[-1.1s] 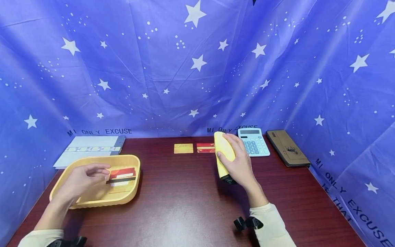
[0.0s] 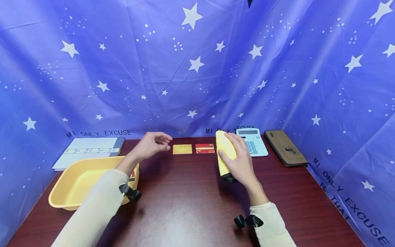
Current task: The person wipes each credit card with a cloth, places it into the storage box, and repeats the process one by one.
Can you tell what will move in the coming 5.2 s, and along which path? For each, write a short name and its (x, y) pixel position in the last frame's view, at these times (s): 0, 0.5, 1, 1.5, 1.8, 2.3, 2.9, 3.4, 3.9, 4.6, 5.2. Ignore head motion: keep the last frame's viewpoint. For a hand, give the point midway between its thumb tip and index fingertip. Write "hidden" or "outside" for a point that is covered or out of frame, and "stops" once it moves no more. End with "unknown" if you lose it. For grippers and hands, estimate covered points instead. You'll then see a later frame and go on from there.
yellow cleaning cloth: (226, 155) (226, 155) (226, 156) (226, 155) (225, 156) (224, 157) (222, 157) (219, 158) (213, 160) (209, 163) (205, 165)
yellow credit card: (182, 149) (182, 149) (183, 149) (182, 148) (181, 147) (185, 135) (187, 140) (186, 147) (188, 150) stops
left hand: (173, 145) (179, 145) (178, 149) (178, 150) (176, 150) (178, 136) (179, 140) (177, 146) (180, 148) (185, 150) (187, 150)
right hand: (224, 143) (224, 144) (224, 144) (224, 144) (224, 145) (222, 145) (220, 145) (217, 147) (211, 149) (206, 152) (201, 155)

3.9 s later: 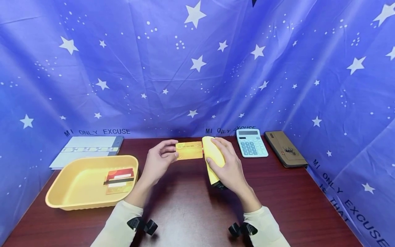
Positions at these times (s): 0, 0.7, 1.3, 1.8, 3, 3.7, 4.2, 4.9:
yellow cleaning cloth: (214, 161) (210, 164) (206, 165) (203, 168) (214, 161) stops
left hand: (180, 148) (186, 150) (188, 150) (190, 151) (186, 152) (183, 152) (184, 150) (177, 148)
right hand: (212, 150) (207, 152) (202, 156) (199, 158) (211, 150) stops

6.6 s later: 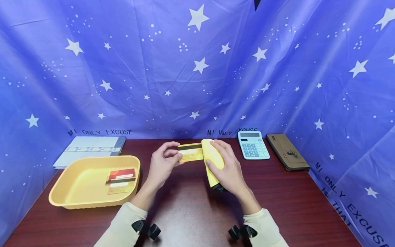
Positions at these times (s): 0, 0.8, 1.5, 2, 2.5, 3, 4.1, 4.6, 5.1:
yellow cleaning cloth: (214, 164) (213, 164) (209, 167) (205, 169) (201, 171) (205, 168) (220, 161) stops
yellow credit card: (191, 152) (193, 153) (192, 154) (190, 156) (188, 157) (191, 155) (190, 156) (154, 157) (127, 161)
left hand: (183, 150) (187, 151) (189, 152) (191, 153) (192, 153) (191, 153) (181, 153) (142, 153) (114, 159)
right hand: (211, 152) (210, 153) (206, 155) (201, 159) (197, 161) (201, 158) (217, 149) stops

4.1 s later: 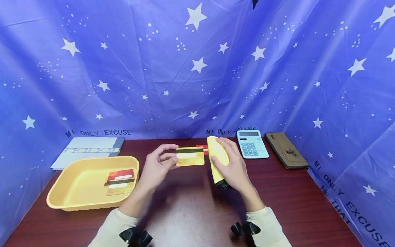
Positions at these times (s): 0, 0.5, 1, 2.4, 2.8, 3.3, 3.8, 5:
yellow cleaning cloth: (219, 161) (219, 161) (219, 161) (219, 162) (219, 162) (225, 158) (230, 156) (230, 157)
yellow credit card: (189, 156) (152, 157) (125, 162) (120, 173) (124, 180) stops
left hand: (180, 153) (141, 154) (112, 160) (110, 168) (113, 163) (158, 148) (193, 150) (202, 151)
right hand: (216, 149) (217, 149) (216, 150) (217, 150) (217, 150) (224, 147) (229, 145) (228, 145)

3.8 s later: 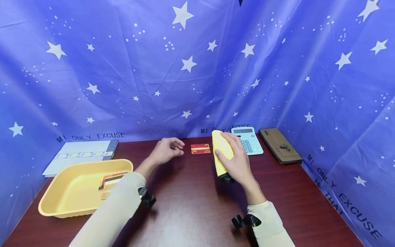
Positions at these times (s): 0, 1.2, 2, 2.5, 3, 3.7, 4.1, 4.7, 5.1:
yellow cleaning cloth: (223, 154) (223, 155) (223, 155) (223, 155) (216, 158) (212, 159) (209, 161) (204, 164) (201, 166)
red credit card with gold band: (201, 148) (201, 148) (201, 149) (201, 145) (192, 146) (190, 148) (189, 149) (188, 151) (185, 152)
left hand: (186, 149) (197, 150) (196, 150) (195, 148) (187, 147) (183, 149) (183, 149) (187, 151) (188, 152)
right hand: (221, 143) (221, 143) (221, 143) (220, 144) (213, 146) (209, 148) (206, 150) (200, 153) (197, 155)

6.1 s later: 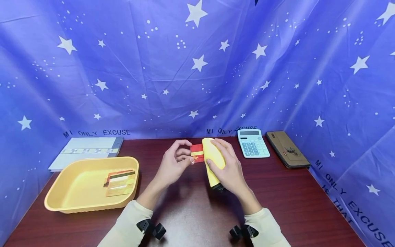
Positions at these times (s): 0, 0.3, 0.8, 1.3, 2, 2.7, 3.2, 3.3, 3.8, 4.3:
yellow cleaning cloth: (214, 163) (219, 161) (224, 159) (224, 159) (224, 159) (224, 160) (223, 160) (223, 160) (220, 161) (218, 162)
left hand: (195, 153) (193, 152) (190, 149) (192, 151) (190, 148) (186, 147) (187, 145) (187, 146) (189, 147) (192, 148)
right hand: (211, 152) (216, 149) (222, 147) (222, 147) unknown

